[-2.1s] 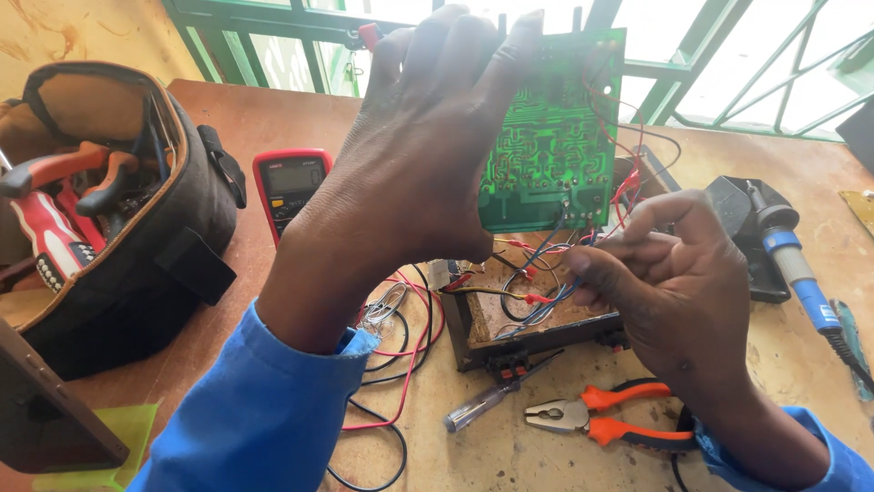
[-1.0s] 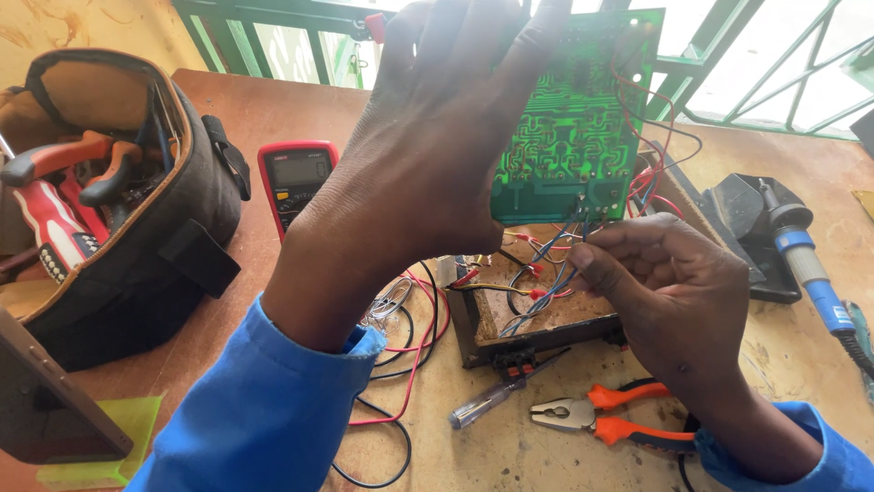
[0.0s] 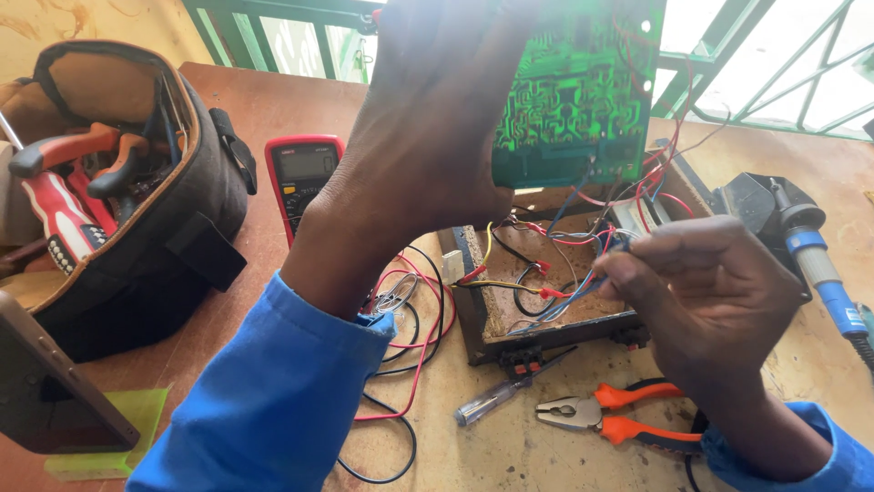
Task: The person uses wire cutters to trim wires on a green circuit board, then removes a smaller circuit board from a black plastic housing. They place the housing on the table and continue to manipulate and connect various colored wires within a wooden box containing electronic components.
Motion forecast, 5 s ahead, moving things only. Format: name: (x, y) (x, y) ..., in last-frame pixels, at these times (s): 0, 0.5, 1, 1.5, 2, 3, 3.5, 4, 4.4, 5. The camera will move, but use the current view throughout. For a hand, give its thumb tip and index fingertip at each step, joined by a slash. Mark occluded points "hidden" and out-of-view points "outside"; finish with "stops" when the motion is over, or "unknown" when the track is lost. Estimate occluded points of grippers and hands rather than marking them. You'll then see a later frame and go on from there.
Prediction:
green circuit board: (560, 85) (516, 45) (544, 51) (518, 41) (478, 38) (501, 66) (477, 84) (467, 87) (468, 93) (456, 104)
black two-core cable: (522, 291) (522, 291) (522, 291) (522, 291) (522, 291) (522, 291) (522, 291) (522, 291) (566, 326) (673, 228)
blue wire: (569, 297) (568, 299) (565, 314) stops
colored wire harness with white connector: (492, 283) (492, 283) (492, 283) (492, 283) (485, 299) (557, 215) (570, 161) (510, 260) stops
left hand: (573, 180)/(542, 38) (485, 142)/(441, 63) (509, 166)/(467, 20) (477, 127)/(416, 35) (453, 136)/(395, 21) (499, 161)/(418, 14) (465, 176)/(399, 61) (457, 178)/(401, 63) (445, 176)/(399, 67) (443, 187)/(395, 92)
right hand: (608, 258)/(638, 256) (614, 259)/(632, 228) (706, 171)/(690, 190) (644, 269)/(669, 247) (681, 255)/(688, 235) (696, 194)/(673, 222) (681, 275)/(690, 311) (608, 329)/(630, 359) (590, 339)/(634, 368) (681, 269)/(675, 270)

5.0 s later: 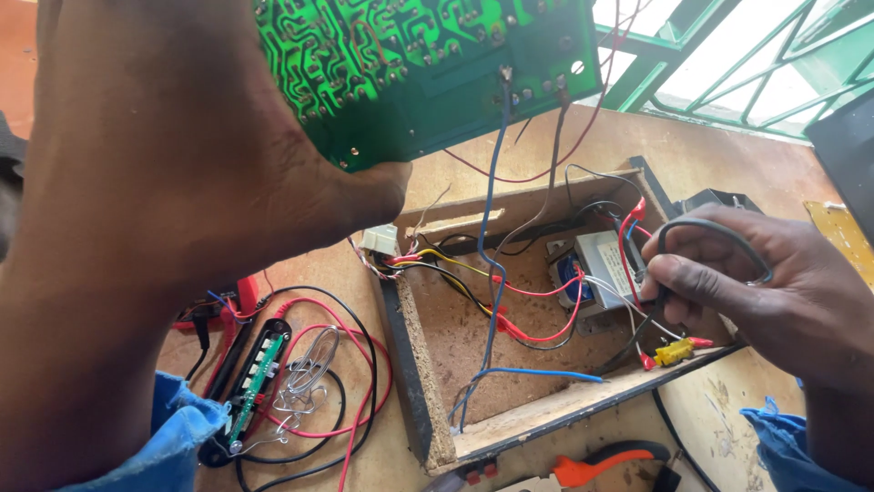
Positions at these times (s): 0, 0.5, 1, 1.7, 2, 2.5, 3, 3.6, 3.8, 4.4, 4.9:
green circuit board: (417, 57) (451, 81) (491, 105) (541, 201) (480, 193) (527, 233) (456, 275) stops
black two-core cable: (676, 232) (674, 232) (669, 242) (732, 280) (718, 274) (756, 268) (684, 254) (764, 309) (784, 295) (757, 249) (734, 228)
left hand: (393, 175)/(316, 28) (411, 208)/(328, 83) (416, 263)/outside (388, 341)/(423, 21) (398, 294)/(361, 51) (438, 239)/(447, 173) (353, 237)/(385, 84) (715, 240)/(711, 251) (722, 226)/(714, 247) (682, 189)/(676, 211) (656, 157)/(671, 167)
right hand: (662, 266)/(654, 266) (697, 237)/(663, 230) (736, 241)/(692, 215) (749, 267)/(670, 240) (736, 258)/(674, 235) (757, 214)/(690, 221) (679, 206)/(660, 249) (728, 224)/(677, 256) (708, 239)/(684, 221) (709, 231)/(715, 265) (698, 215)/(700, 249)

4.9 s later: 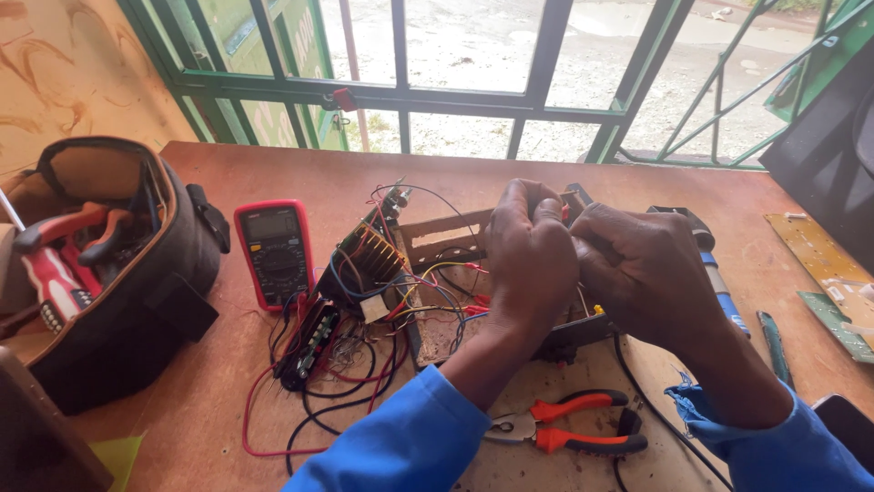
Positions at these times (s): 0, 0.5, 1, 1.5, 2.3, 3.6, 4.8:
black two-core cable: (571, 243) (571, 248) (570, 252) (567, 236) (542, 219) hidden (530, 259)
left hand: (545, 210)/(560, 216) (540, 207)/(555, 213) (548, 191)/(562, 201) (549, 188)/(568, 185) (540, 182)/(544, 180) (524, 185)/(530, 190) (497, 173)/(498, 174)
right hand: (580, 244)/(593, 268) (576, 254)/(577, 277) (589, 247)/(589, 270) (588, 200)/(580, 206) (565, 199)/(547, 197) (530, 240)/(510, 238) (548, 253)/(533, 267)

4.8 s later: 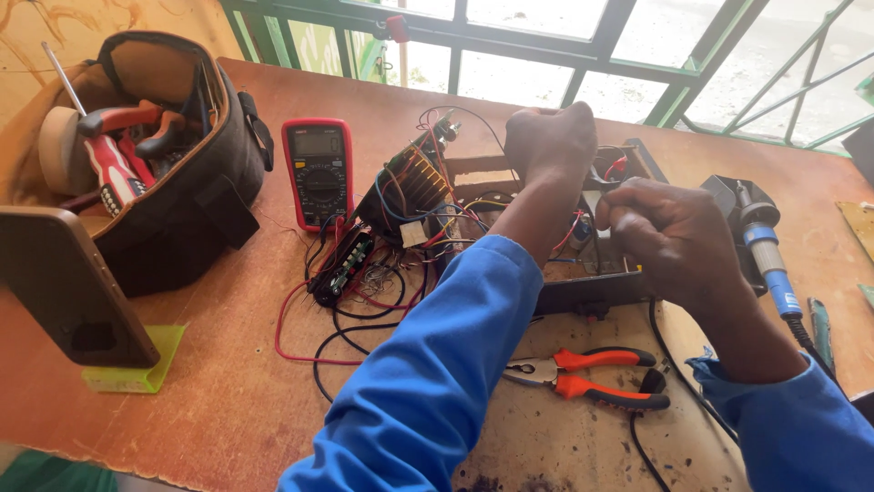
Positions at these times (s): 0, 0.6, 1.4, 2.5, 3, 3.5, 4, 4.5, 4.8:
black two-core cable: (595, 225) (603, 216) (617, 183) (605, 195) (575, 188) (587, 182) (613, 206) (603, 217) (606, 218)
left hand: (574, 127)/(573, 128) (576, 134)/(563, 123) (597, 79)/(596, 80) (570, 147)/(576, 165) (551, 127)/(564, 133) (555, 129)/(567, 136) (593, 144)/(603, 152) (586, 159)/(600, 172) (581, 157)/(593, 171)
right hand: (620, 220)/(600, 235) (628, 259)/(610, 275) (693, 197)/(662, 205) (663, 123)/(662, 141) (577, 195)/(579, 159) (599, 153)/(579, 167) (634, 143)/(642, 186) (639, 155)/(669, 192) (654, 155)/(681, 193)

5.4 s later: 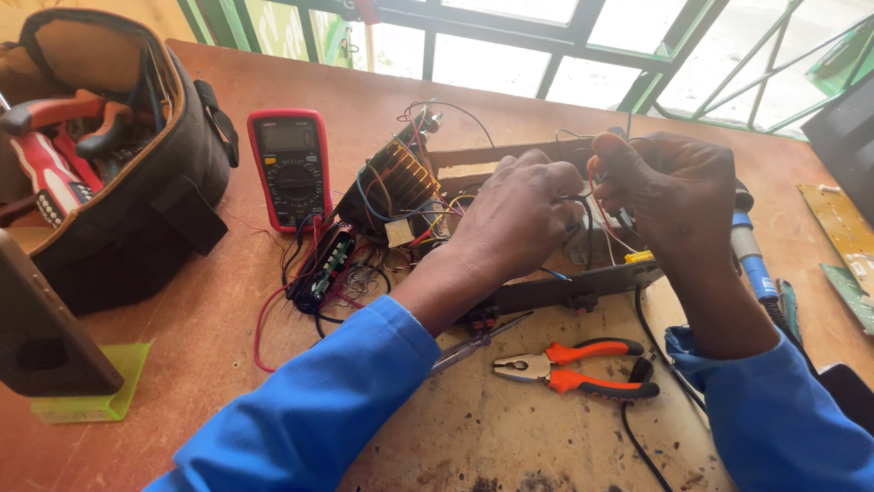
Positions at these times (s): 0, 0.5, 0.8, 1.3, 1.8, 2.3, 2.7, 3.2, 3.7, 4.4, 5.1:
black two-core cable: (586, 208) (591, 222) (591, 220) (579, 217) (580, 230) (581, 236) (574, 236) (567, 241) (580, 234) (558, 202) (547, 206)
left hand: (576, 211)/(582, 199) (580, 200)/(599, 212) (587, 196)/(597, 212) (571, 191)/(573, 205) (554, 209)/(556, 212) (545, 252)/(543, 250) (516, 265)/(512, 261) (492, 274)/(490, 272) (538, 222)/(528, 230) (570, 178)/(523, 202) (556, 197)/(519, 216)
right hand: (602, 134)/(598, 171) (620, 138)/(640, 168) (592, 175)/(607, 162) (600, 155)/(609, 150) (631, 133)/(622, 154) (629, 149)/(640, 164) (638, 151)/(649, 167) (653, 153)/(665, 167) (630, 190)/(628, 178) (570, 202)/(578, 224) (561, 178)/(565, 192)

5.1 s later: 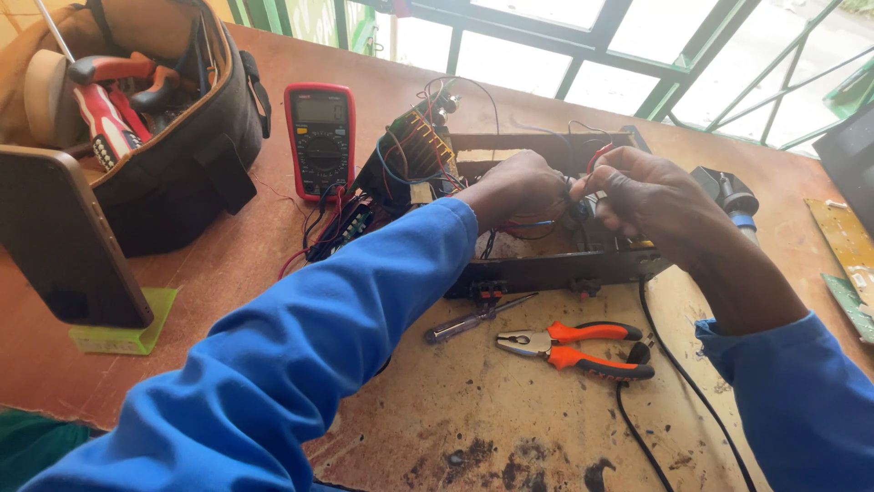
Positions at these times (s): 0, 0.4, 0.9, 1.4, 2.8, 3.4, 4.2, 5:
black two-core cable: (572, 198) (586, 206) (575, 220) (575, 223) hidden (570, 231) stops
left hand: (580, 192)/(543, 209) (571, 191)/(563, 191) (563, 199)/(556, 191) (552, 188)/(547, 187) (572, 225)/(571, 231) (564, 225)/(535, 239) (572, 234)/(552, 226) (549, 241)/(542, 230)
right hand: (589, 170)/(591, 185) (588, 172)/(583, 185) (592, 201)/(590, 220) (603, 204)/(605, 221) (586, 236)/(582, 257) (595, 206)/(583, 232) (576, 207)/(599, 243) (596, 232)/(633, 254)

